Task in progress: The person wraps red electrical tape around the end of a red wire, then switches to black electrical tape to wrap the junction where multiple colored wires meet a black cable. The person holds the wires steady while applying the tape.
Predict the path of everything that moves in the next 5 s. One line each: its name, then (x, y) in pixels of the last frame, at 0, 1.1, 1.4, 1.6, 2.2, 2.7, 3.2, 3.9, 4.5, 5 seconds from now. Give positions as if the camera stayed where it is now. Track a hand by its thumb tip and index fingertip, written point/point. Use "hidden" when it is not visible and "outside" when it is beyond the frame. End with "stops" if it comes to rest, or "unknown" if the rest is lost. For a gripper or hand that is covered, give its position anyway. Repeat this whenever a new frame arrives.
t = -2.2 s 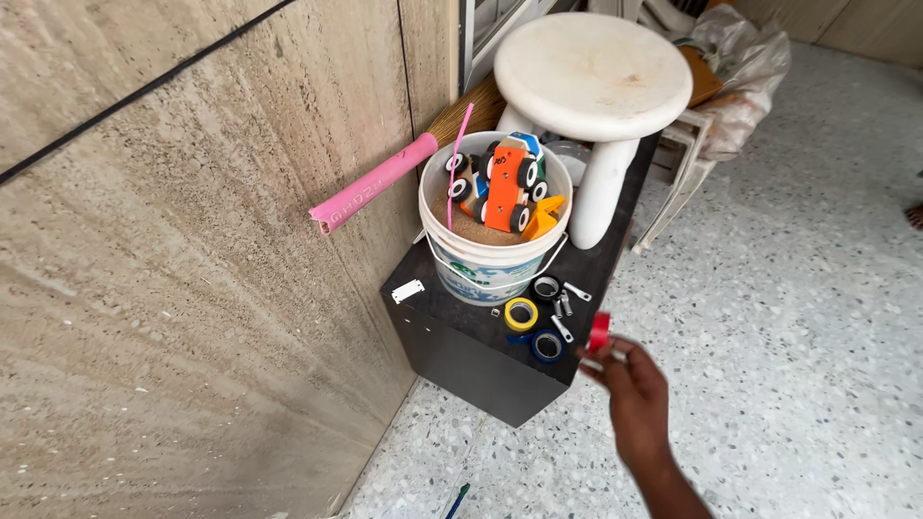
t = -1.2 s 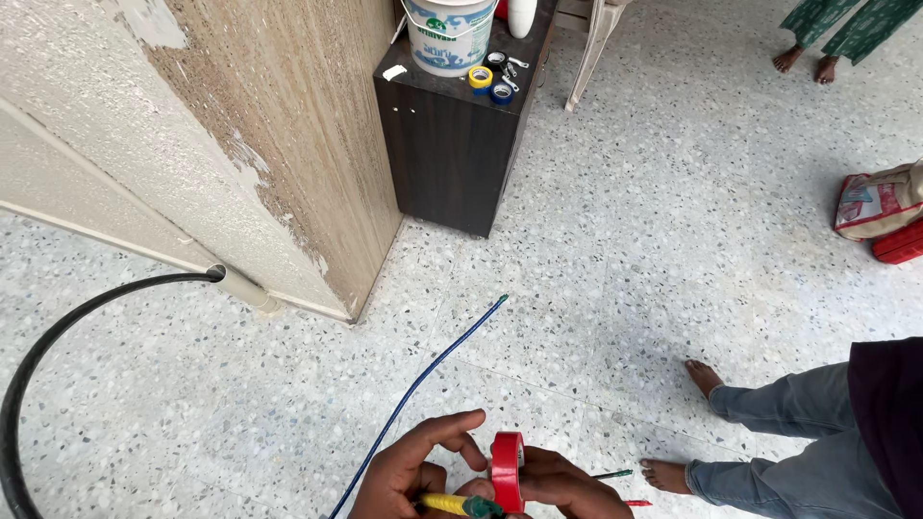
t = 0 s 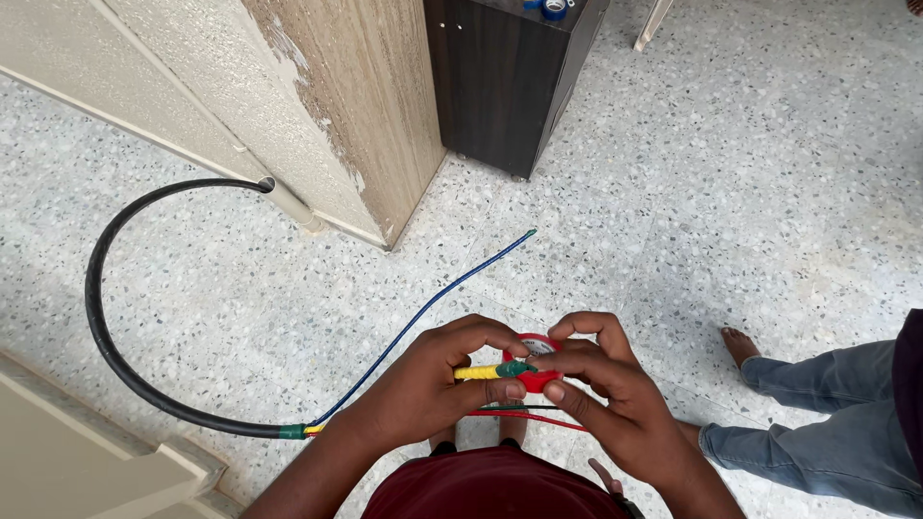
red electrical tape roll: (534, 362) (520, 342) (519, 342) (521, 344) (524, 347) (526, 355) (520, 364) (517, 364) (514, 371) (513, 362)
yellow wire with green tip: (470, 373) (402, 394) (402, 397) (404, 397) (408, 397) (409, 400) (492, 404) (488, 402) stops
left hand: (519, 394)/(523, 361) (516, 391)/(524, 354) (522, 405)/(520, 350) (522, 405)/(524, 352) (524, 409)/(523, 357) (524, 400)/(526, 367) (504, 409)/(520, 377) (496, 413)/(517, 380) (501, 417)/(510, 382) (492, 407)/(513, 377)
right hand: (553, 391)/(536, 369) (542, 367)/(547, 345) (545, 367)/(546, 340) (548, 372)/(549, 338) (554, 377)/(553, 345) (553, 384)/(561, 362) (541, 395)/(562, 377) (547, 390)/(553, 375) (585, 369)/(591, 362) (543, 383)/(547, 374)

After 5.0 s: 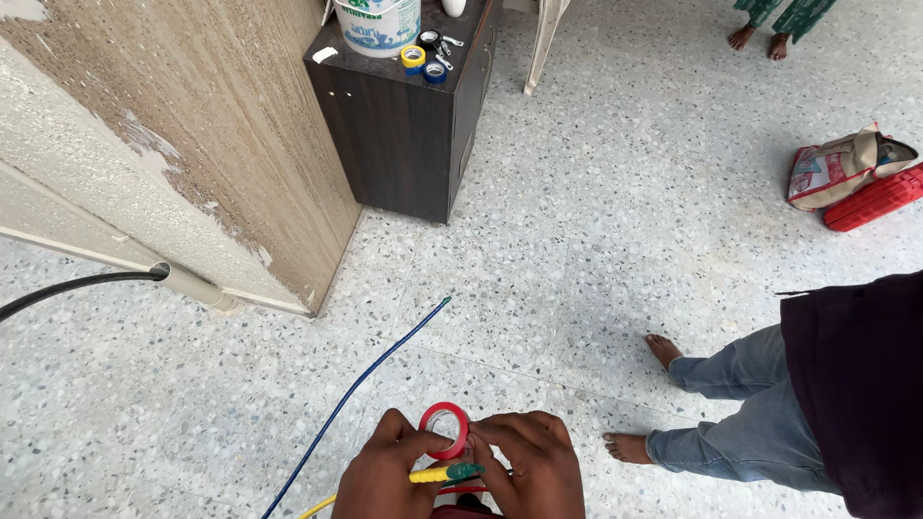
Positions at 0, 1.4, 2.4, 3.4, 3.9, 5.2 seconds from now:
red electrical tape roll: (444, 430) (451, 424) (520, 370) (497, 397) (490, 379) (526, 451)
yellow wire with green tip: (421, 476) (424, 470) (357, 383) (341, 332) (403, 428) (403, 428)
red wire: (461, 490) (461, 490) (461, 490) (461, 490) (481, 404) (480, 446)
left hand: (430, 483)/(448, 444) (449, 472)/(446, 438) (460, 363)/(448, 326) (442, 291)/(429, 284) (485, 419)/(492, 420) (502, 450)/(519, 436)
right hand: (475, 447)/(478, 436) (481, 416)/(490, 405) (536, 384)/(529, 375) (522, 428)/(503, 399) (544, 422)/(493, 384) (530, 472)/(532, 457)

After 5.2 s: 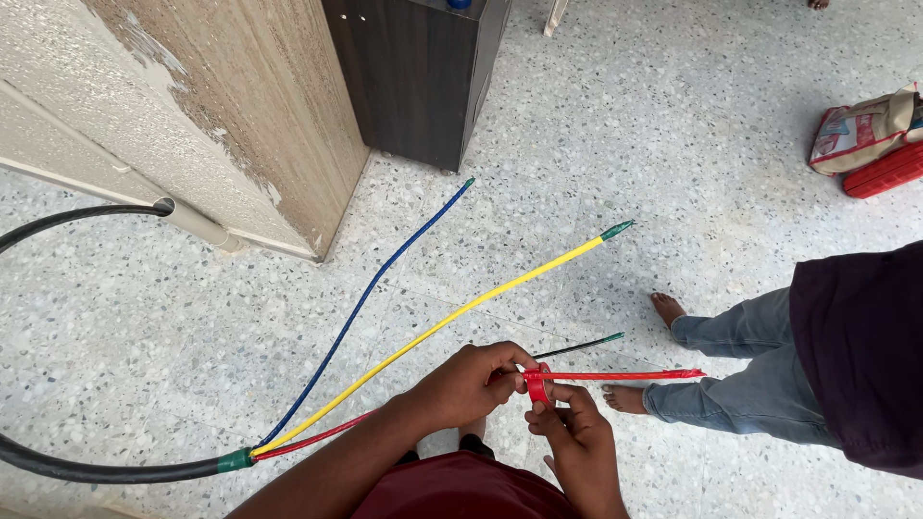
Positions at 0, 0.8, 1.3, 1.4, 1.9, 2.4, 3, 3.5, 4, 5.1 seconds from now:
red electrical tape roll: (537, 386) (525, 356) (534, 377) (538, 404) (542, 396) (542, 401) (544, 412) (555, 358) (546, 400) (556, 413)
red wire: (490, 382) (477, 388) (477, 383) (476, 385) (462, 378) (485, 382) (483, 369) (478, 384) (473, 382) (494, 397)
left hand: (516, 383)/(533, 370) (524, 387)/(518, 385) (535, 374)/(511, 379) (529, 375)/(521, 368) (522, 371)/(520, 370) (526, 388)/(528, 379) (535, 372)/(527, 368) (550, 372)/(518, 383) (543, 360)/(515, 382) (535, 400)/(530, 405)
right hand: (541, 405)/(541, 392) (529, 399)/(547, 370) (527, 444)/(538, 443) (536, 449)/(550, 449) (558, 432)/(559, 436) (530, 456)/(545, 458) (538, 469)/(550, 471) (562, 383)/(579, 379) (540, 425)/(564, 428) (549, 467)/(572, 461)

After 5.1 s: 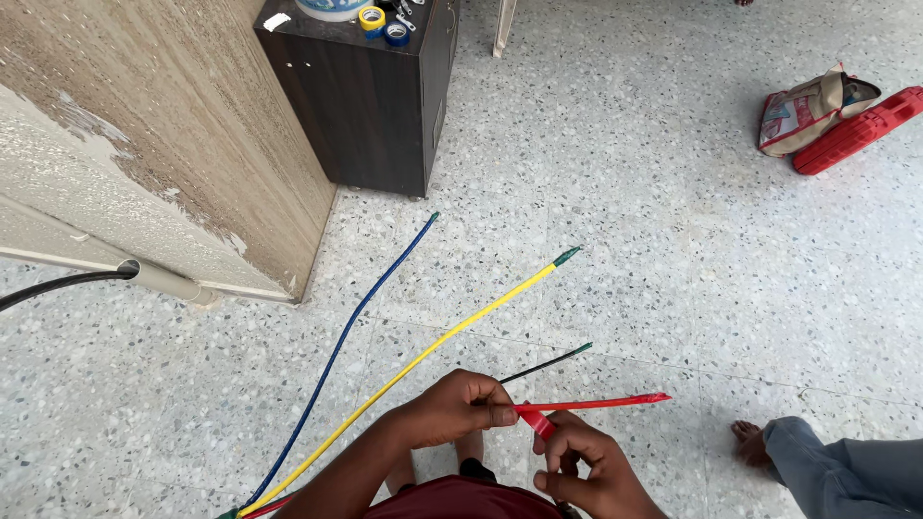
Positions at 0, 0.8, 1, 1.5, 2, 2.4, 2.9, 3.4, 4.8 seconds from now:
red electrical tape roll: (537, 424) (527, 427) (534, 435) (530, 384) (541, 434) (527, 380) (547, 434) (537, 400) (551, 433)
red wire: (469, 417) (449, 435) (450, 425) (434, 428) (451, 417) (435, 425) (445, 419) (437, 433) (443, 424)
left hand: (514, 414)/(510, 420) (528, 406)/(501, 434) (522, 401)/(514, 414) (529, 406)/(515, 423) (522, 407)/(520, 409) (529, 395)/(516, 420) (528, 408)/(533, 398) (533, 400)/(521, 430) (527, 408)/(539, 394)
right hand: (536, 481)/(557, 471) (526, 474)/(540, 468) (532, 467)/(539, 477) (545, 437)/(560, 427) (548, 475)/(552, 475) (541, 443)/(556, 430) (566, 454)/(575, 471) (539, 455)/(552, 448) (573, 446)/(573, 467)

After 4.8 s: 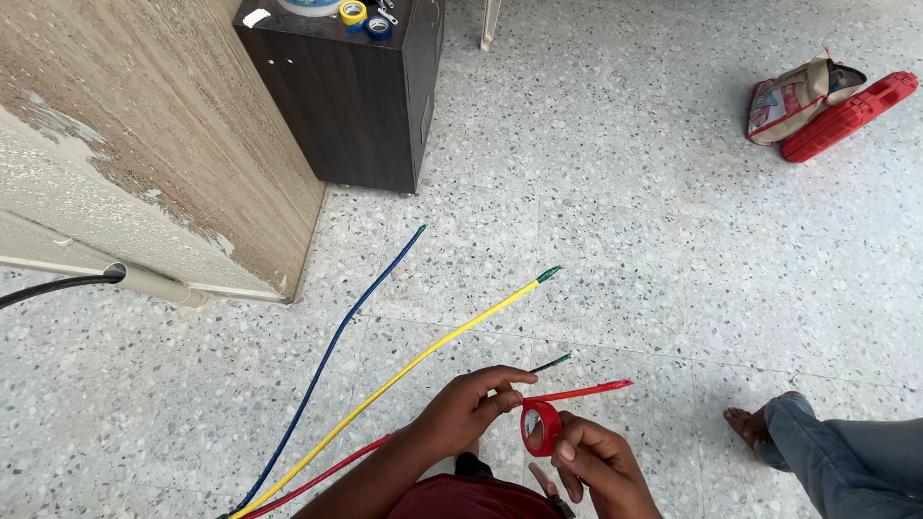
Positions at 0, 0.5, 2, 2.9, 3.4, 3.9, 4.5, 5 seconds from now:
red electrical tape roll: (541, 428) (521, 378) (548, 427) (535, 396) (524, 381) (534, 399) (541, 372) (539, 424)
left hand: (517, 404)/(528, 389) (526, 410)/(506, 418) (520, 410)/(519, 394) (528, 400)/(512, 428) (521, 427)/(518, 414) (528, 393)/(508, 426) (529, 398)/(513, 406) (528, 394)/(514, 413)
right hand: (563, 440)/(564, 461) (533, 421)/(542, 410) (564, 445)/(573, 466) (522, 460)/(535, 461) (538, 406)/(532, 408) (517, 460)/(533, 467) (532, 399)/(541, 393) (537, 454)/(550, 471)

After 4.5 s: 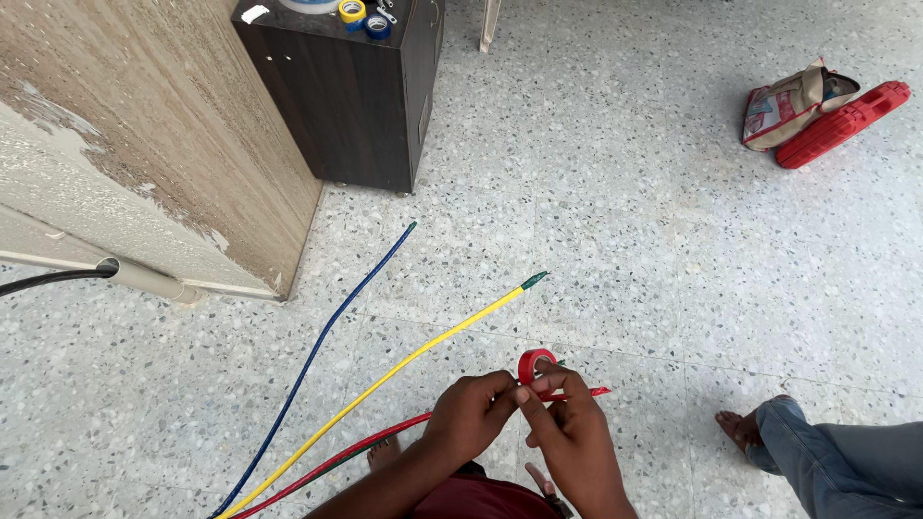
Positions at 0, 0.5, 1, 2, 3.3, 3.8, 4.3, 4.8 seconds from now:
red electrical tape roll: (537, 369) (533, 421) (532, 364) (516, 363) (545, 409) (541, 390) (546, 406) (554, 443)
red wire: (421, 418) (427, 424) (420, 424) (421, 421) (479, 426) (442, 421) (469, 421) (435, 417)
left hand: (524, 394)/(508, 402) (524, 391)/(509, 409) (526, 393)/(519, 408) (517, 386)/(512, 402) (537, 398)/(530, 428) (524, 419)/(537, 406) (540, 388)/(522, 422) (535, 405)/(530, 407)
right hand: (527, 395)/(536, 389) (532, 451)/(544, 467) (529, 428)/(544, 403) (527, 419)/(539, 402) (519, 461)/(538, 461) (545, 416)/(548, 407) (533, 450)/(552, 444) (543, 480)/(571, 500)

